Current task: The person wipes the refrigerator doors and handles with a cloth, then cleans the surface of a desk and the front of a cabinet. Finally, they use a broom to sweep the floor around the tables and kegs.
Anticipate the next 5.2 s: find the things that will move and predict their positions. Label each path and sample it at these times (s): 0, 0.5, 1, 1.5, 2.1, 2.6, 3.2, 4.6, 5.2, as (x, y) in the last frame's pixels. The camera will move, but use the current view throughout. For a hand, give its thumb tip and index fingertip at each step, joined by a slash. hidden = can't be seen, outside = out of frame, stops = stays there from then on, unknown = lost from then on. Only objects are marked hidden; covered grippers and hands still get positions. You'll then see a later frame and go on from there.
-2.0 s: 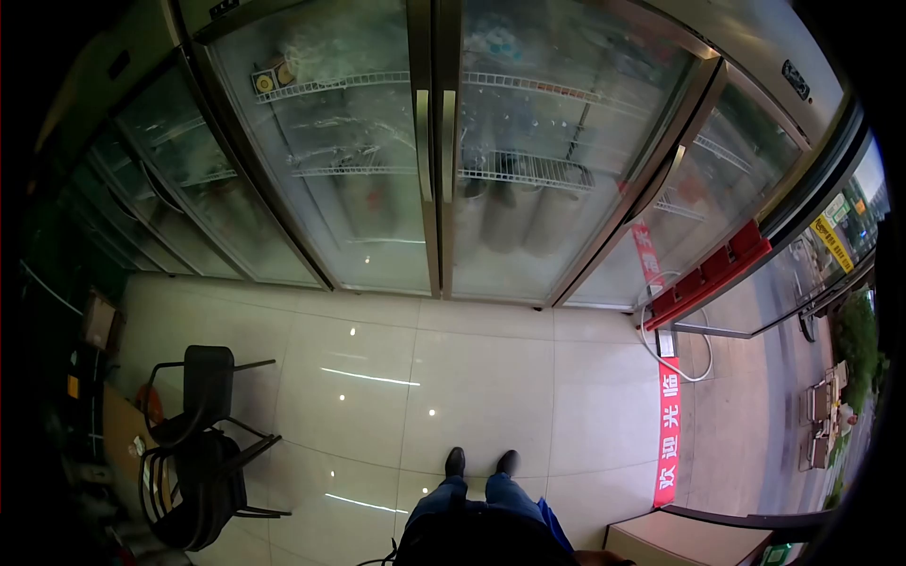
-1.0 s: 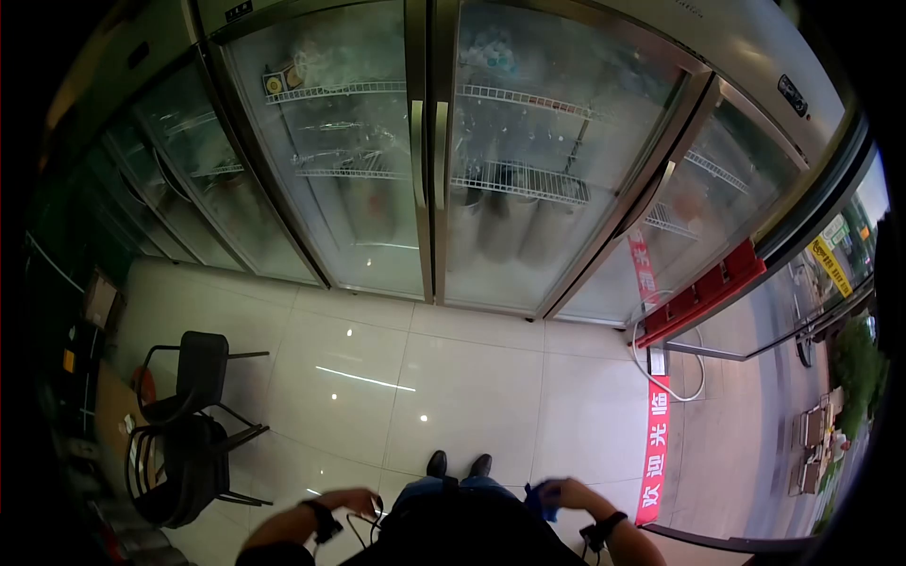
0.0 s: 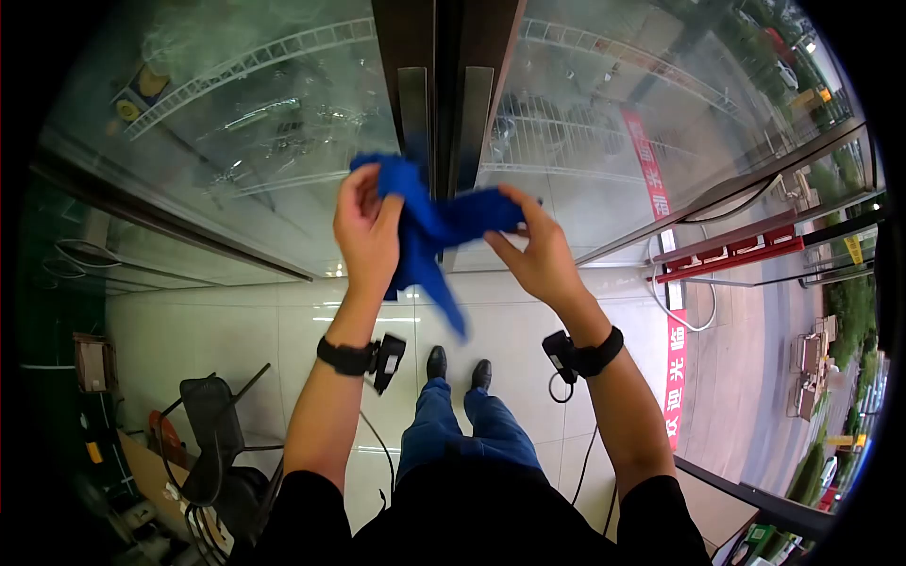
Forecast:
blue cleaning cloth: (425, 226) (439, 213) (443, 219) (441, 218) (441, 215) (440, 199) (437, 202) (442, 183) (455, 49)
left hand: (399, 185)/(380, 165) (415, 198)/(407, 183) (414, 206)/(409, 190) (416, 209)/(415, 187) (416, 208)/(411, 188) (415, 185)/(411, 165) (415, 188)/(407, 167) (418, 148)/(405, 143) (487, 69)/(485, 31)
right hand: (493, 231)/(502, 184) (472, 205)/(481, 170) (473, 206)/(484, 167) (469, 207)/(477, 166) (464, 199)/(477, 158) (465, 174)/(495, 146) (465, 174)/(495, 160) (462, 137)/(488, 157) (515, 98)/(529, 68)

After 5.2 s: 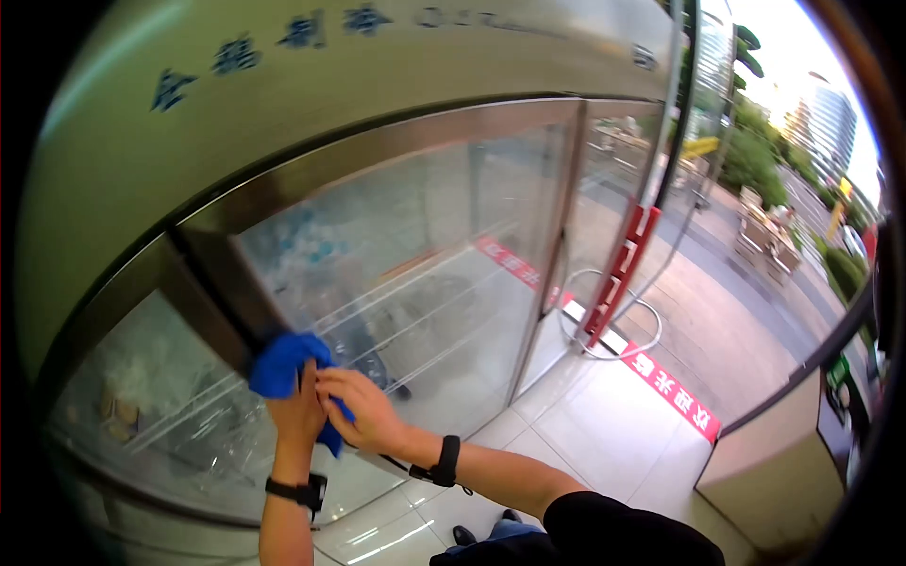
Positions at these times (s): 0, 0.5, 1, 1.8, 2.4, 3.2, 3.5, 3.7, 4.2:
blue cleaning cloth: (292, 368) (370, 273) (544, 305) (541, 263) (544, 297) (537, 344) (596, 362) (598, 407) outside
left hand: (316, 368)/(299, 345) (359, 255)/(358, 226) (546, 313)/(545, 305) (538, 266)/(539, 257) (544, 291)/(539, 291) (533, 328)/(528, 329) (590, 347)/(580, 353) (584, 394)/(568, 395) outside
right hand: (329, 395)/(322, 380) (464, 371)/(467, 358) (593, 311)/(592, 306) (599, 321)/(598, 316) (604, 310)/(603, 305) (613, 326)/(611, 323) (606, 352)/(600, 353) (575, 389)/(561, 403) outside

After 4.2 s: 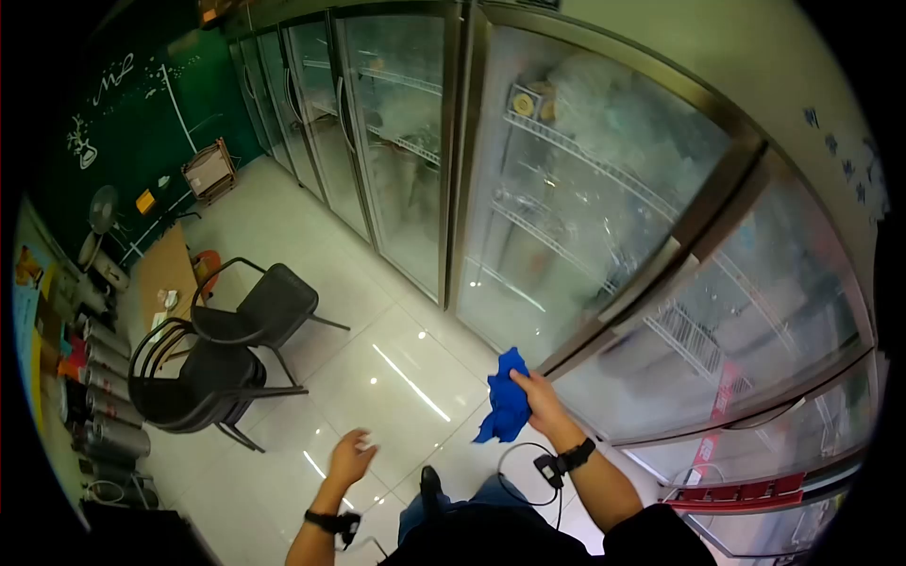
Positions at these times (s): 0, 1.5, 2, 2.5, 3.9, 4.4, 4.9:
blue cleaning cloth: (505, 399) (340, 104) (348, 139) (345, 145) (359, 146) (305, 98) (298, 108)
left hand: (377, 446)/(367, 430) (280, 170)/(282, 167) (289, 146)/(292, 146) (284, 154)/(286, 155) (276, 156)/(281, 155) (258, 159)/(262, 158) (222, 169)/(223, 171)
right hand: (512, 367)/(507, 366) (341, 95)/(351, 96) (350, 139)/(356, 136) (357, 142)/(363, 148) (361, 145)/(366, 147) (304, 94)/(310, 97) (303, 104)/(306, 101)

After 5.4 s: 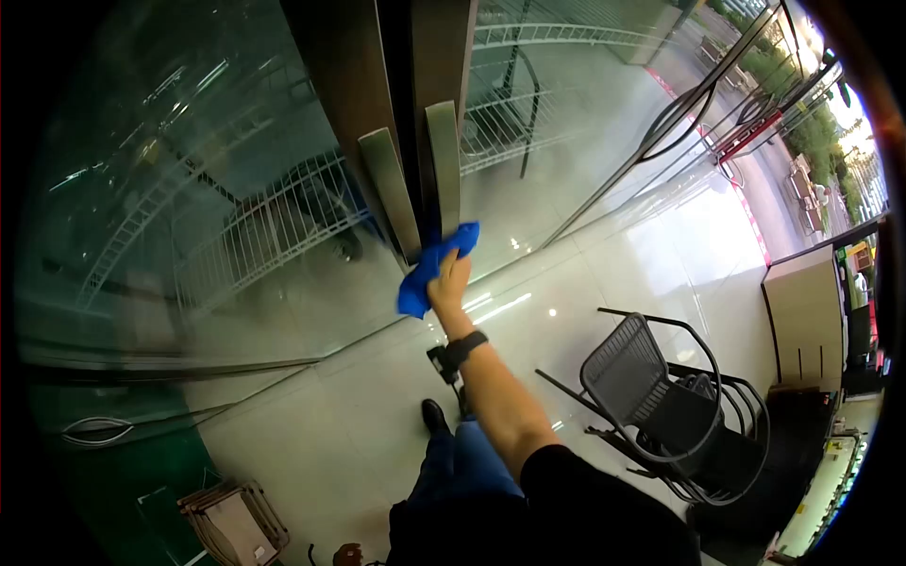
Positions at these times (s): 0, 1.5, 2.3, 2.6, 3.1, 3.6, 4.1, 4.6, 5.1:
blue cleaning cloth: (432, 269) (436, 265) (420, 240) (406, 231) (409, 195) (346, 267) (402, 228) (404, 264) (391, 274)
left hand: (356, 549)/(355, 543) (337, 532)/(337, 527) (316, 519)/(321, 517) (269, 497)/(270, 490) (274, 490)/(277, 487) (274, 487)/(278, 484) (268, 479)/(269, 477) (262, 474)/(263, 472) (265, 486)/(266, 483)
right hand: (445, 238)/(448, 223) (433, 244)/(440, 223) (405, 229)/(412, 216) (394, 199)/(425, 183) (369, 198)/(413, 176) (363, 252)/(389, 221) (380, 250)/(404, 230) (384, 258)/(427, 244) (391, 262)/(424, 246)

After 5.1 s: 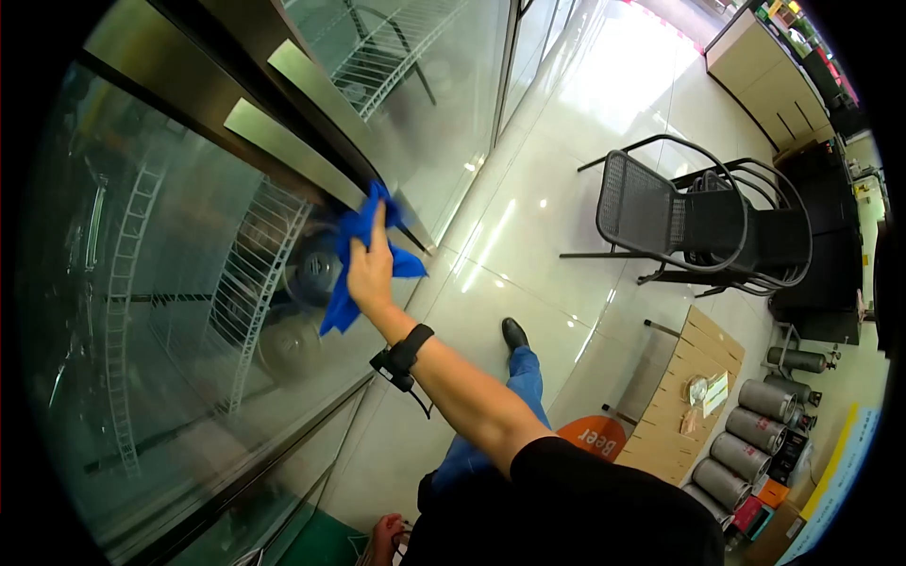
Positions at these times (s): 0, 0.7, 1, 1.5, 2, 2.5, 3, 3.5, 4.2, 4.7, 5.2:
blue cleaning cloth: (365, 248) (395, 218) (400, 238) (402, 234) (370, 332) (343, 559) outside outside outside outside (266, 559)
left hand: (398, 516)/(398, 513) (400, 519)/(400, 517) (422, 535)/(422, 529) (441, 532)/(443, 529) (411, 479)/(407, 461) outside/(329, 543) outside outside (238, 565)/outside outside (267, 561)/(267, 563)
right hand: (357, 237)/(376, 203) (387, 212)/(390, 195) (408, 213)/(401, 214) (410, 210)/(398, 207) (361, 341)/(346, 325) (347, 561)/(322, 557) outside/(272, 560) (294, 558)/(279, 549) (305, 548)/(292, 539) (305, 553)/(294, 547) outside

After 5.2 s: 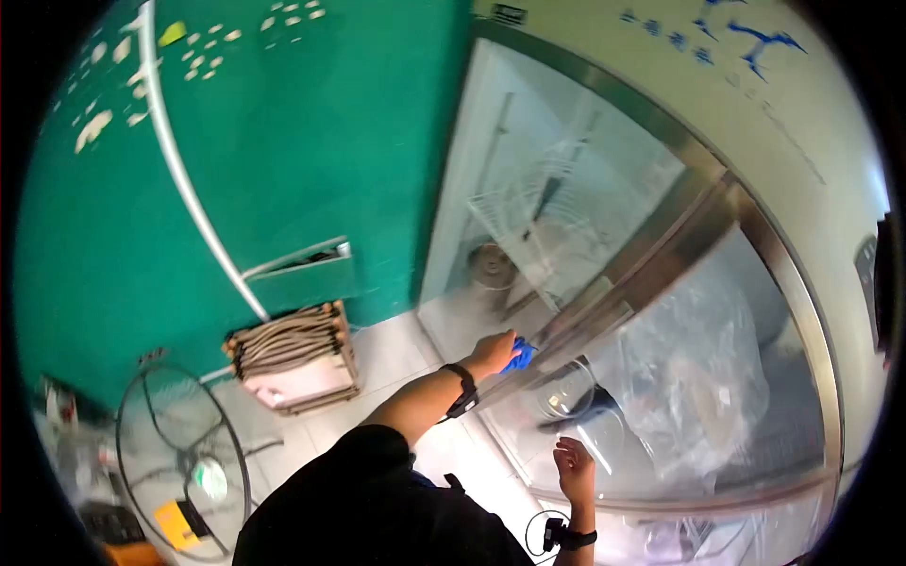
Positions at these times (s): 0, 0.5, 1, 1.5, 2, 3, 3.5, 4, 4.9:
blue cleaning cloth: (518, 355) outside outside outside outside hidden hidden hidden hidden
left hand: (517, 354)/(507, 341) (349, 561)/(340, 562) outside outside outside unknown
right hand: (558, 450)/(562, 439) (489, 446)/(490, 446) outside/(367, 564) outside unknown

